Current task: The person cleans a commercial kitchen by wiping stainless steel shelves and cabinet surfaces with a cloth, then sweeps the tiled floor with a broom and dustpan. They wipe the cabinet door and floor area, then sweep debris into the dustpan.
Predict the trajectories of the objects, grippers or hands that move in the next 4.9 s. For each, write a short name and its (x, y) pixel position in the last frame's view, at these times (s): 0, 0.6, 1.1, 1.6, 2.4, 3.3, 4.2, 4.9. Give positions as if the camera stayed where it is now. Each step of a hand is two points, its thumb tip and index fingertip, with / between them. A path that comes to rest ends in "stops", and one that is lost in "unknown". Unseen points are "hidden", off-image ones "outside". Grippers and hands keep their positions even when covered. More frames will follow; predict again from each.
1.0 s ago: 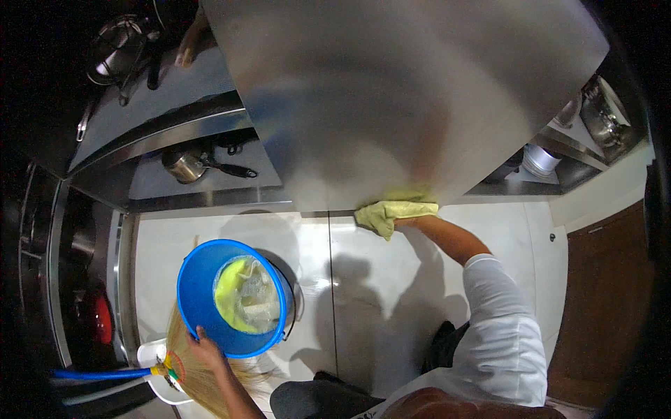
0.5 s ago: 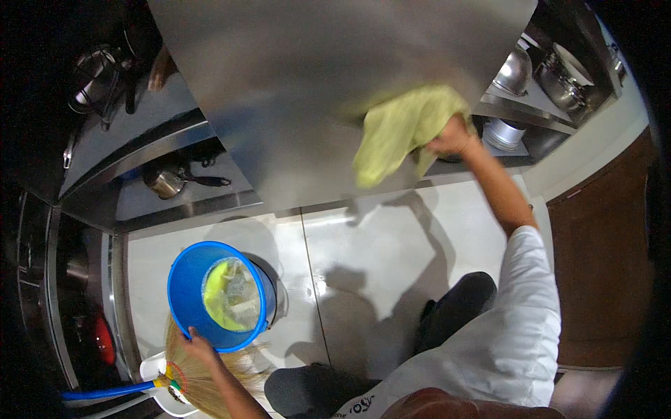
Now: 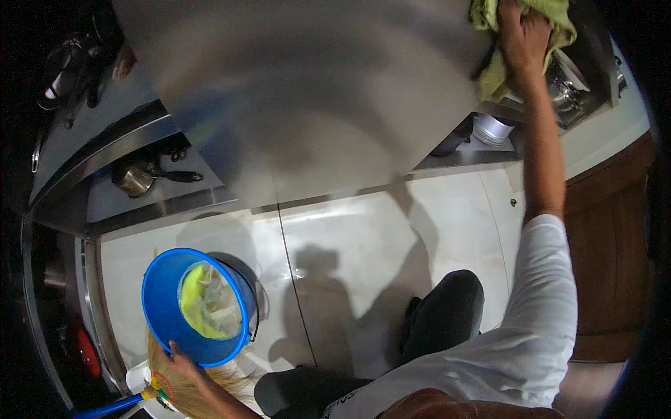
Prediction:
olive-yellow cleaning cloth: (521, 34) (369, 188) (450, 92) (499, 49) (384, 148) (307, 287) (325, 290) (323, 290)
wet neon green rag: (194, 299) (194, 299) (194, 299) (194, 299) (194, 289) (194, 286) (191, 304) (197, 316)
left hand: (170, 339)/(168, 337) (170, 344)/(161, 339) (170, 337)/(165, 332) (179, 303)/(170, 293) (206, 291)/(199, 293) (215, 301)/(207, 295) (195, 284)/(193, 281) (187, 323)/(182, 309)
right hand: (509, 4)/outside (367, 181)/(372, 177) (422, 86)/(419, 85) (451, 37)/(465, 32) (365, 170)/(369, 155) (328, 299)/(325, 289) (346, 304)/(341, 292) (331, 285)/(320, 279)

